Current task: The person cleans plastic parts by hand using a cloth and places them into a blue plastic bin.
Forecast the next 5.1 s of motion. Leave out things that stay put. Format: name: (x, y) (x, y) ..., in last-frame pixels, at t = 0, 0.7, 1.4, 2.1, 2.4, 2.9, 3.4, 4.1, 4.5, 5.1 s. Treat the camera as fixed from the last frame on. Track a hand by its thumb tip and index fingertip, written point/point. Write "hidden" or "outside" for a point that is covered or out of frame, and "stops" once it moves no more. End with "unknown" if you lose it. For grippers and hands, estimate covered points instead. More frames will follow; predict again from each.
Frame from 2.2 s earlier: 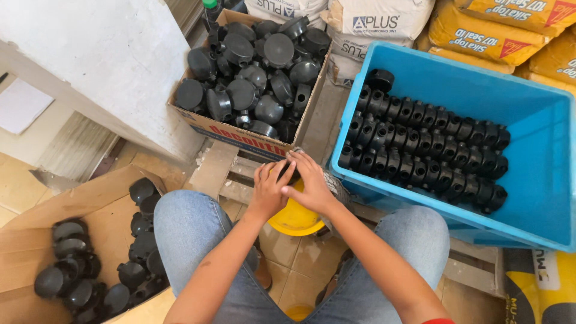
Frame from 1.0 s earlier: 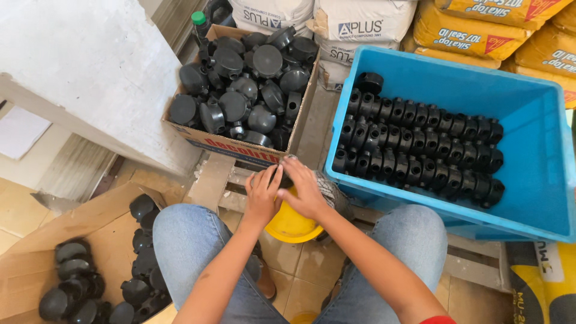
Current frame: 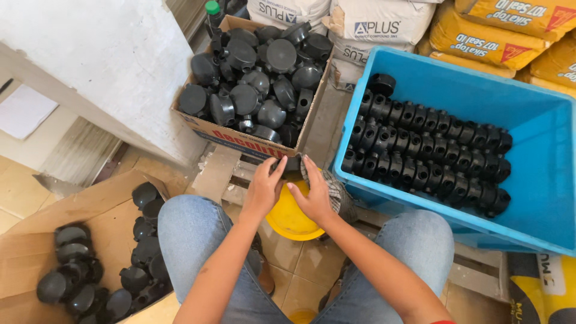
black round plastic junction box: (290, 167) (285, 170) (287, 173) (293, 178) (293, 179) (293, 180) (294, 180) (294, 179) (294, 182) (289, 170)
gray checkered cloth: (330, 190) (330, 194) (326, 188) (333, 192) (331, 189) (329, 189) (332, 190) (326, 198) (318, 194) (328, 189)
left hand: (283, 178)/(286, 156) (289, 176)/(276, 154) (294, 181)/(286, 161) (298, 190)/(293, 160) (295, 191)/(293, 163) (293, 192)/(297, 168) (295, 192)/(299, 170) (291, 192)/(296, 171) (294, 193)/(297, 173) (292, 181)/(289, 161)
right hand: (289, 183)/(302, 158) (287, 194)/(294, 174) (295, 193)/(295, 166) (303, 182)/(298, 164) (303, 187)/(297, 170) (305, 182)/(297, 167) (306, 181)/(299, 169) (307, 172)/(299, 159) (317, 171)/(305, 162) (301, 187)/(300, 167)

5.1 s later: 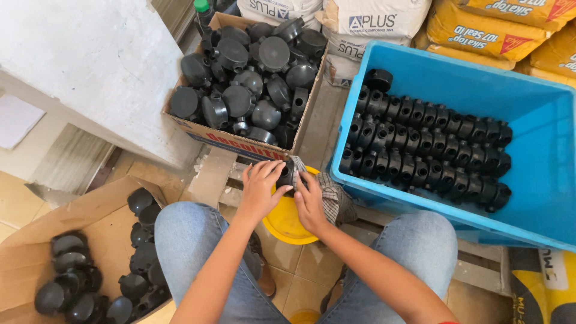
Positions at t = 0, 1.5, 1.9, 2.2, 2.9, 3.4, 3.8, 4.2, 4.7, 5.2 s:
left hand: (289, 186)/(286, 165) (297, 190)/(288, 159) (295, 189)/(283, 158) (298, 193)/(288, 162) (288, 191)/(276, 160) (282, 192)/(269, 161) stops
right hand: (298, 191)/(296, 171) (290, 188)/(297, 162) (285, 199)/(292, 166) (301, 176)/(299, 161) (302, 177)/(295, 169) (299, 181)/(290, 170) (294, 180)/(291, 168) (287, 192)/(286, 175) (288, 187)/(293, 170) (286, 187)/(289, 168)

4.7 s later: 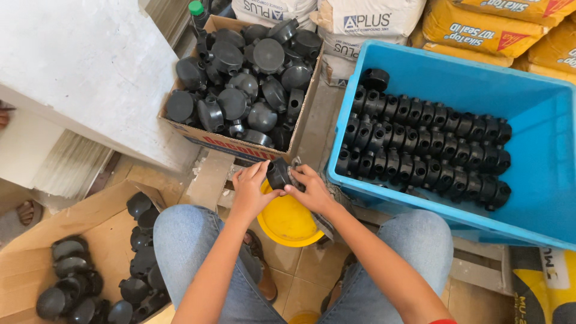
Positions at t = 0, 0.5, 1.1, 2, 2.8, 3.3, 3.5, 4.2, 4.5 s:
black round plastic junction box: (280, 175) (279, 175) (279, 175) (280, 175) (286, 182) (291, 187) (288, 183) stops
gray checkered cloth: (321, 193) (322, 198) (324, 195) (324, 194) (318, 203) (319, 207) (315, 203) (310, 195) (309, 198)
left hand: (283, 192)/(268, 162) (281, 192)/(268, 162) (281, 191)/(267, 162) (283, 192)/(269, 162) (286, 198)/(284, 168) (291, 201)/(290, 172) (290, 199)/(287, 172) (284, 198)/(282, 187) (286, 204)/(284, 195)
right hand: (285, 189)/(290, 172) (283, 189)/(286, 169) (284, 193)/(287, 172) (281, 192)/(286, 169) (297, 172)/(285, 163) (292, 175)/(291, 171) (300, 175)/(299, 174) (296, 193)/(301, 178) (300, 176)/(309, 160)

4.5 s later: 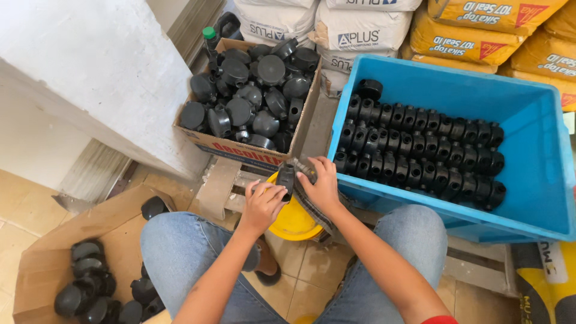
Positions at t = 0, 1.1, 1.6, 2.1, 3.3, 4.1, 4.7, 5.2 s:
black round plastic junction box: (285, 181) (295, 174) (378, 138) (391, 138) (382, 142) (380, 142) (381, 139) (380, 143)
left hand: (287, 200)/(285, 191) (286, 183)/(273, 162) (378, 150)/(372, 114) (375, 155)/(381, 131) (370, 157)/(373, 140) (365, 157)/(370, 138) (366, 155)/(375, 132) (364, 157)/(371, 137)
right hand: (300, 174)/(308, 160) (297, 180)/(306, 159) (387, 153)/(401, 126) (393, 146)/(408, 132) (382, 156)/(391, 128) (374, 158)/(387, 134) (376, 155)/(395, 127) (373, 161)/(384, 133)

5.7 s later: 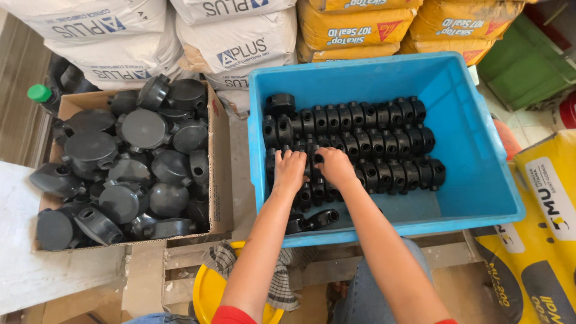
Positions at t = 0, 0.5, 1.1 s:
black round plastic junction box: (316, 159) (301, 129) (298, 128)
right hand: (318, 167)/(317, 155) (303, 138)/(300, 126) (299, 135)/(296, 120)

